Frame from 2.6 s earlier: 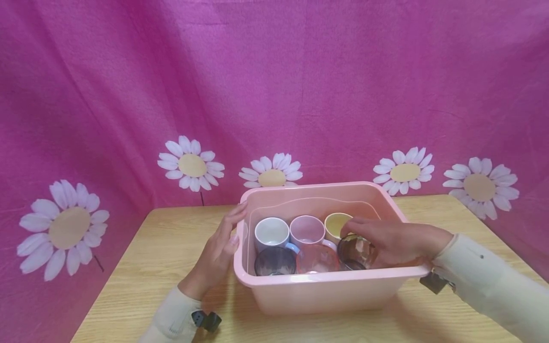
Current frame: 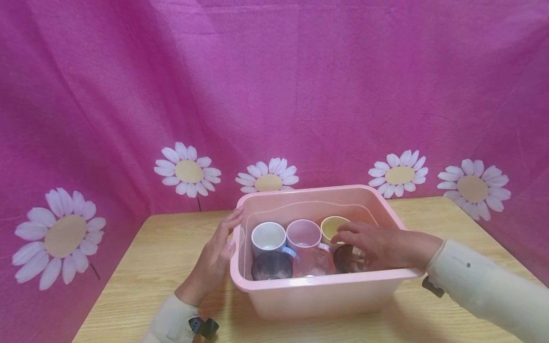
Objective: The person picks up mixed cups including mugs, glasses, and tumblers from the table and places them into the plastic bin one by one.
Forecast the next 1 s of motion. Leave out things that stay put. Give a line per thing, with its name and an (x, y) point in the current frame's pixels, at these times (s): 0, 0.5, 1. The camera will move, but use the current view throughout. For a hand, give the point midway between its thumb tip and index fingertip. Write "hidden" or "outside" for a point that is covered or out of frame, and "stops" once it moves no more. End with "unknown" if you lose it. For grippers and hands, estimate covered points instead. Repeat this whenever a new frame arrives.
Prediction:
right hand: (343, 255) (340, 248) (336, 244)

